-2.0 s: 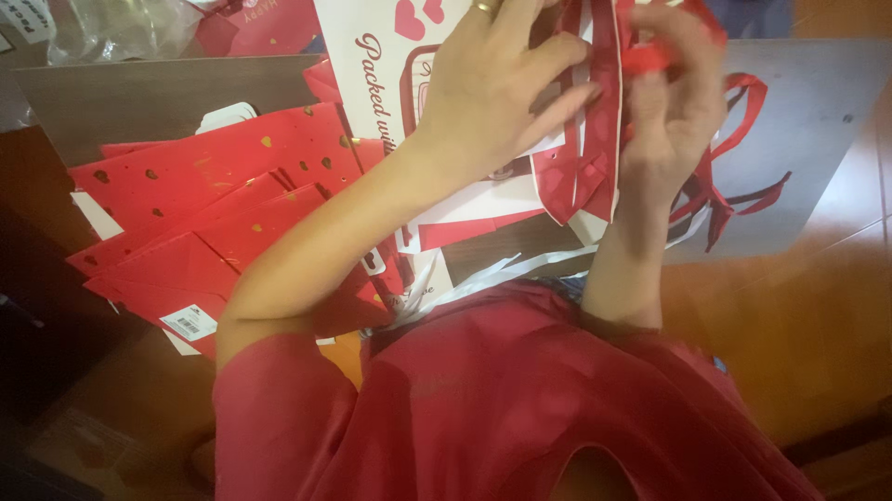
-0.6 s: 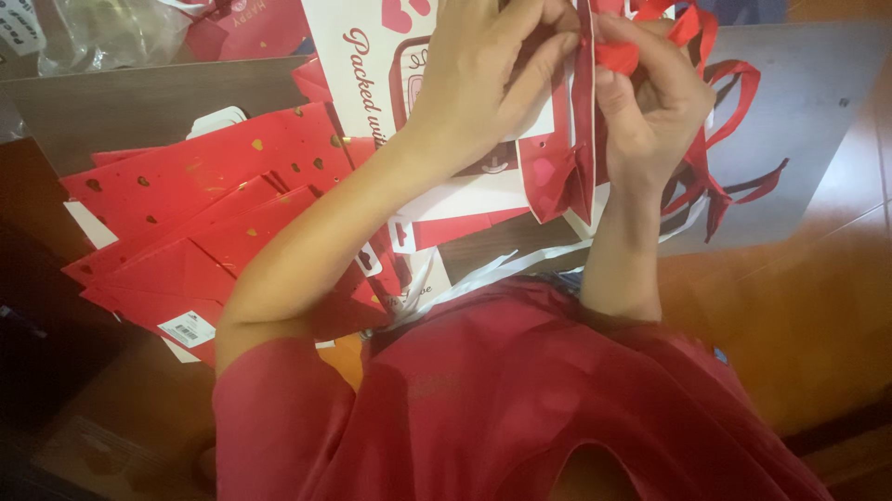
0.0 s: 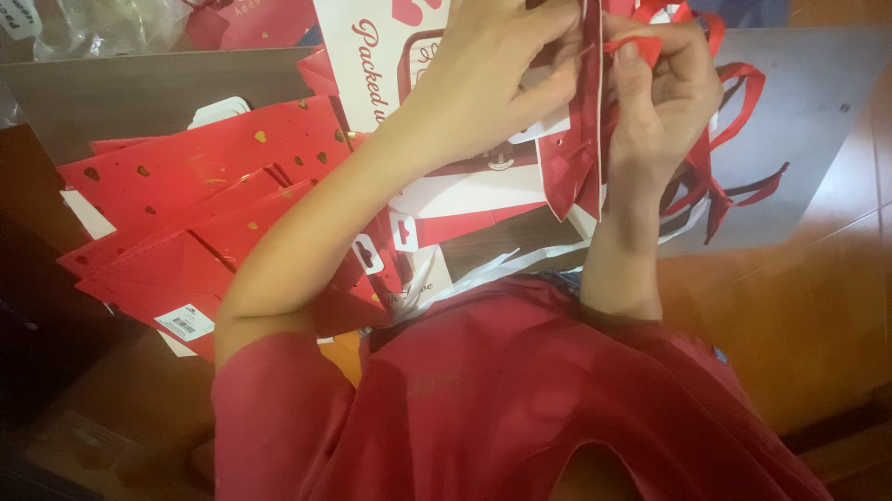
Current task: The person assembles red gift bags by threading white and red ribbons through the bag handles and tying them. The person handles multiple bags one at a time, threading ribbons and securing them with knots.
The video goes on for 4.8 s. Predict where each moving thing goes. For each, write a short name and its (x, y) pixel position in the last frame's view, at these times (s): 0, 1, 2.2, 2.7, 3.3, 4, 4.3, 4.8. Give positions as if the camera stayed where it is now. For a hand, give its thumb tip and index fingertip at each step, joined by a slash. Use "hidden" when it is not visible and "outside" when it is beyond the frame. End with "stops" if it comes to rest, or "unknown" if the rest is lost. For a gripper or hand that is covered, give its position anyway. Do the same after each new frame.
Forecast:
red gift bag: (573, 125) (567, 128) (591, 98) (578, 95) (576, 95) (573, 95) (577, 101) (562, 126)
red ribbon: (637, 49) (665, 64) (653, 94) (642, 95) (639, 95) (638, 95) (662, 95) (614, 87)
left hand: (557, 67)/(547, 53) (575, 68)/(553, 58) (574, 110)/(572, 77) (563, 86)/(564, 72) (555, 84)/(561, 71) (554, 70)/(559, 65) (564, 84)/(560, 75) (591, 83)/(594, 66)
right hand: (628, 43)/(629, 45) (658, 52)/(668, 56) (624, 69)/(632, 73) (612, 73)/(613, 58) (612, 77)/(616, 73) (615, 74)/(619, 71) (641, 81)/(644, 68) (565, 119)/(562, 107)

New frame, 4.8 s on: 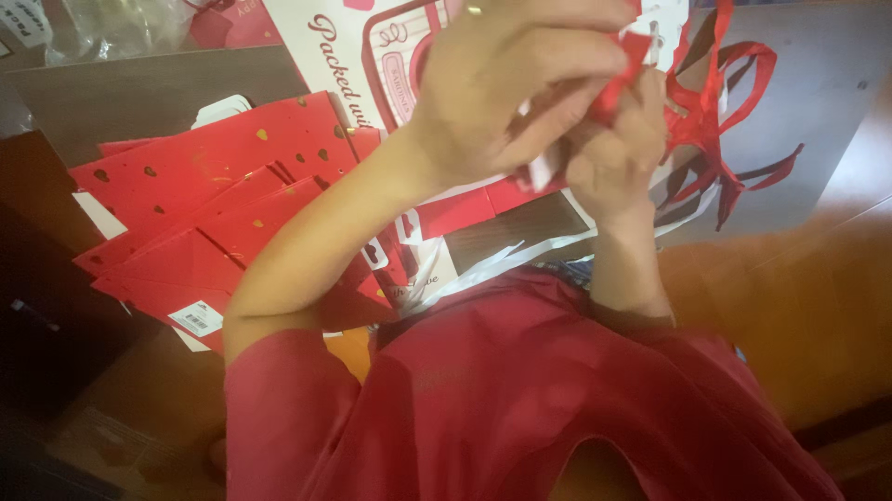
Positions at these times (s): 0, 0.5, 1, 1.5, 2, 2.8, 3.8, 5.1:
red gift bag: (564, 118) (579, 89) (583, 81) (582, 53) (570, 102) (556, 123) (594, 117) (601, 152)
red ribbon: (620, 77) (760, 51) (729, 48) (690, 39) (655, 31) (621, 52) (711, 67) (692, 74)
left hand: (591, 74)/(592, 56) (560, 27)/(580, 4) (550, 15)/outside (589, 99)/(599, 90) (545, 58)/(554, 62) (529, 27)/(546, 36) (583, 61)/(576, 36) (551, 97)/(552, 71)
right hand: (569, 111)/(566, 99) (678, 74)/(686, 34) (630, 111)/(617, 92) (552, 163)/(545, 156) (610, 74)/(610, 46) (637, 72)/(639, 58) (771, 79)/(804, 67) (736, 53)/(758, 42)

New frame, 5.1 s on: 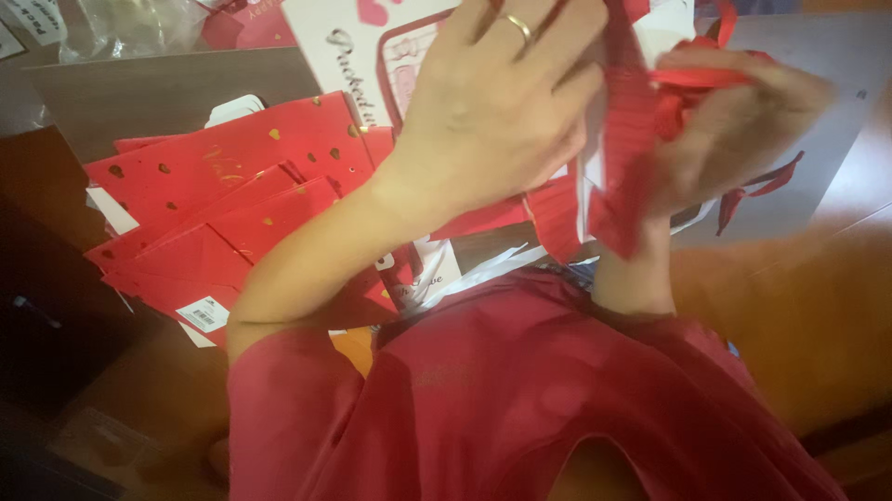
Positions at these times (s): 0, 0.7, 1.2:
red gift bag: (602, 153) (586, 125) (577, 126)
red ribbon: (690, 79) (651, 90) (636, 84)
left hand: (554, 100)/(555, 74) (572, 58)/(567, 35) (578, 53)/(566, 30)
right hand: (732, 60)/(753, 49) (615, 63)/(615, 37) (608, 53)/(598, 17)

